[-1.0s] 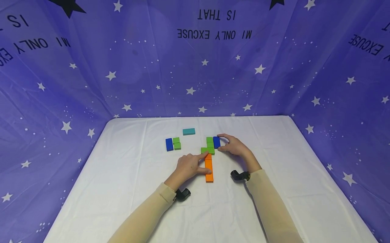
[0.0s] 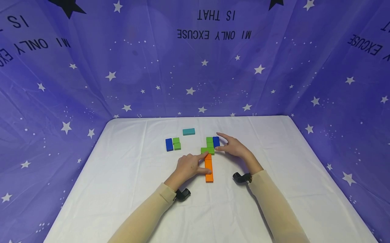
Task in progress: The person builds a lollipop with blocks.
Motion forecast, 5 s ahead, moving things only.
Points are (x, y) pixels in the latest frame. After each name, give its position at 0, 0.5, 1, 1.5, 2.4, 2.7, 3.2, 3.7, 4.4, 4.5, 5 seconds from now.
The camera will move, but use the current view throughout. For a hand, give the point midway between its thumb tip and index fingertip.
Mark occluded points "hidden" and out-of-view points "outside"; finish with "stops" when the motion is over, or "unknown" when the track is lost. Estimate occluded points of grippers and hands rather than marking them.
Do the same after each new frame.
small green square block: (177, 146) (177, 146) (177, 146) (177, 146) (177, 146) (177, 146) (177, 146) (179, 146) (180, 148) (181, 148) (186, 146)
left hand: (209, 163) (209, 163) (209, 163) (209, 163) (187, 148) (182, 147) (174, 146) (174, 147) (177, 149) (177, 149) (183, 147)
right hand: (215, 141) (211, 151) (209, 156) stops

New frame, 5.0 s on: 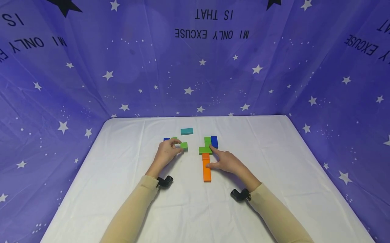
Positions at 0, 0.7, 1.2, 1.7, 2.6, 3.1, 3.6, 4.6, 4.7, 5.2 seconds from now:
small green square block: (184, 146) (192, 143) (198, 142) (202, 143) stops
small green square block: (174, 139) (174, 139) (174, 139) (174, 139) (174, 139) (174, 139) (174, 139) (174, 140) (175, 140) (183, 139)
left hand: (181, 147) (189, 144) (196, 143) (199, 144) (198, 144) (189, 140) (178, 138) (173, 140) (173, 140) (182, 139)

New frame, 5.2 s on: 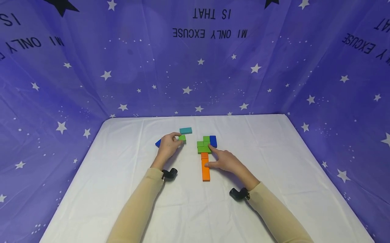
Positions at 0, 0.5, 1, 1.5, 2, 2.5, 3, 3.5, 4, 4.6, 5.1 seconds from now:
small green square block: (182, 138) (191, 136) (196, 136) (199, 137) stops
left hand: (181, 138) (190, 137) (195, 136) (198, 137) (200, 138) (199, 136) (185, 134) (167, 133) (158, 135) (164, 140) (162, 143)

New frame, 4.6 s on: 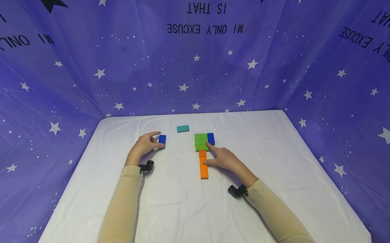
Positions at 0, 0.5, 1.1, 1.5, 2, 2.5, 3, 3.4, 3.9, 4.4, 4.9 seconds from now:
blue rectangular block: (162, 141) (162, 142) (170, 140) (178, 139) (187, 141) (190, 141) stops
left hand: (161, 139) (159, 142) (168, 139) (176, 139) (185, 141) (188, 142) (189, 140) (190, 140) (190, 140) (189, 136) (179, 128)

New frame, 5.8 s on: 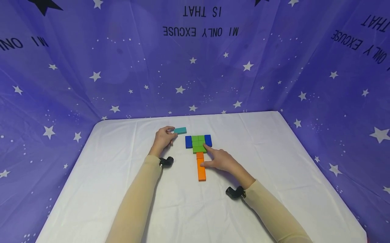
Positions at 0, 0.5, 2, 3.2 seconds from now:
teal rectangular block: (180, 130) (181, 129) (195, 132) (198, 133)
left hand: (175, 131) (176, 130) (190, 131) (192, 133)

